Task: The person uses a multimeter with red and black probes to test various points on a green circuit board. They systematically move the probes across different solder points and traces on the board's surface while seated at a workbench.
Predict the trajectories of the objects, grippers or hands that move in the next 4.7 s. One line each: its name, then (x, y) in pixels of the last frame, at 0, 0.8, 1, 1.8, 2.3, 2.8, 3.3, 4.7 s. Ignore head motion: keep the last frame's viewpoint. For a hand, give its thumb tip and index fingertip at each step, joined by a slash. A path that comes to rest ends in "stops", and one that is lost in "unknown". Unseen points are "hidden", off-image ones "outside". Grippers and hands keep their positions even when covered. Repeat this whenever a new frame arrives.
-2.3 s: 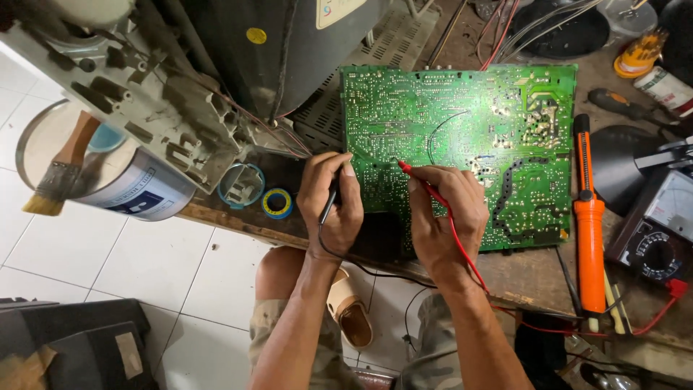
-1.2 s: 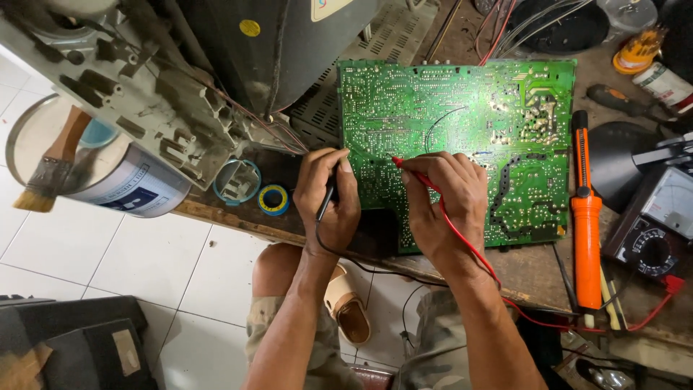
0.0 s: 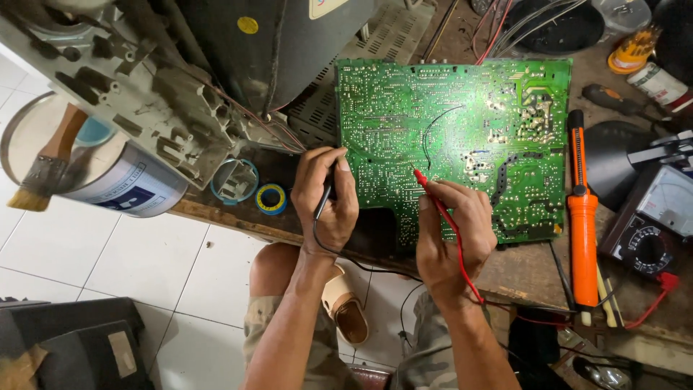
red multimeter probe: (431, 193) (424, 190) (422, 189) (423, 177) (423, 173) (422, 171) (419, 173) (414, 180)
right hand: (424, 193)/(426, 183) (412, 186)/(412, 177) (414, 184)/(413, 177) (417, 171)/(416, 163) (417, 166)/(415, 160) (417, 164)/(414, 160) (414, 165)/(411, 160) (405, 172)/(404, 168)

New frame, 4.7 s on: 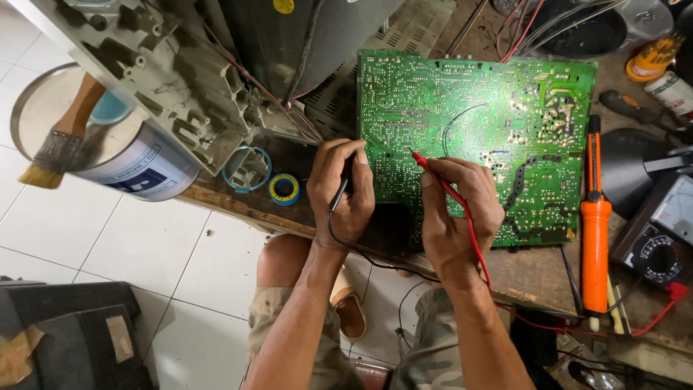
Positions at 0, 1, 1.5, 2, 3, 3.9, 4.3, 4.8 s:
red multimeter probe: (436, 175) (437, 176) (437, 177) (437, 179) (412, 218) (423, 199) stops
right hand: (427, 167)/(427, 163) (429, 168)/(429, 163) (429, 168)/(429, 165) (428, 170)/(428, 167) (402, 214)/(403, 204) (414, 190)/(412, 185) stops

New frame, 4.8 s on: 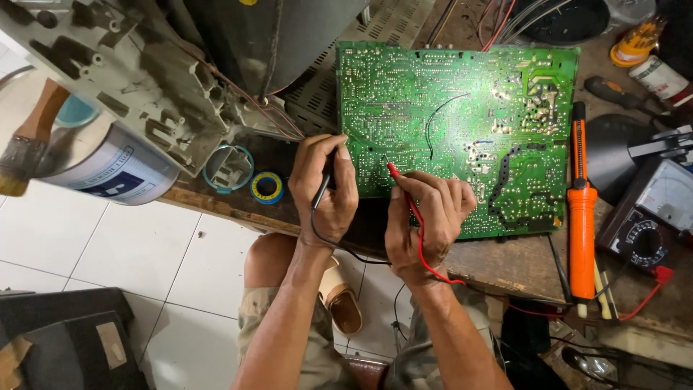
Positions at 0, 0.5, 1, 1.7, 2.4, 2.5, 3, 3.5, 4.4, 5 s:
red multimeter probe: (406, 193) (405, 193) (406, 193) (409, 191) (409, 192) (411, 191) (420, 192) (422, 203) (565, 297) (553, 285)
right hand: (398, 183)/(395, 179) (397, 184)/(395, 181) (398, 184)/(395, 179) (400, 182)/(396, 179) (400, 181)/(400, 180) (401, 181)/(401, 180) (408, 181)/(408, 178) (410, 198)/(411, 189) (559, 283)/(550, 281) (547, 271)/(536, 283)

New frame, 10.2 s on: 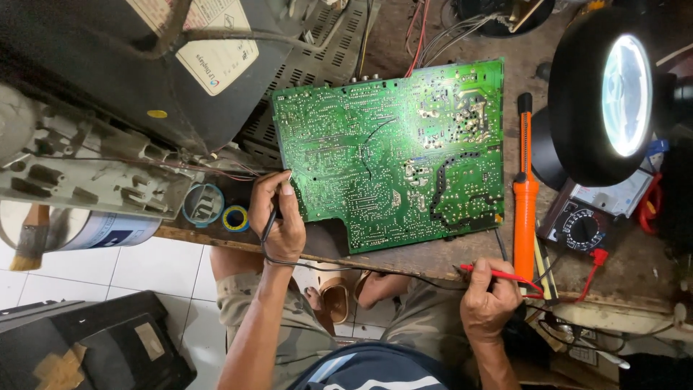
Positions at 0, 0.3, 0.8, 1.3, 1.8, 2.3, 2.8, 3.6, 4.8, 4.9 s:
red multimeter probe: (491, 272) (492, 273) (483, 278) (452, 261) (444, 249) stops
right hand: (485, 262)/(478, 266) (484, 262)/(477, 266) (468, 262)/(465, 251) (436, 247)/(437, 237) (434, 237)/(435, 227) (430, 233)/(429, 225) stops

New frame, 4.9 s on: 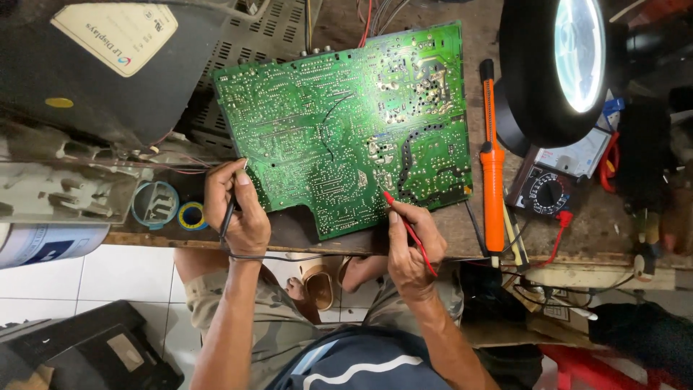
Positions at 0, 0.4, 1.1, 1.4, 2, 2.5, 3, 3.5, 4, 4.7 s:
right hand: (396, 211)/(394, 203) (399, 212)/(398, 202) (405, 209)/(404, 199) (401, 208)/(399, 199) (402, 207)/(400, 196) (401, 208)/(399, 198) (407, 211)/(404, 203) (415, 216)/(409, 210) (410, 216)/(404, 211) (409, 216)/(402, 212)

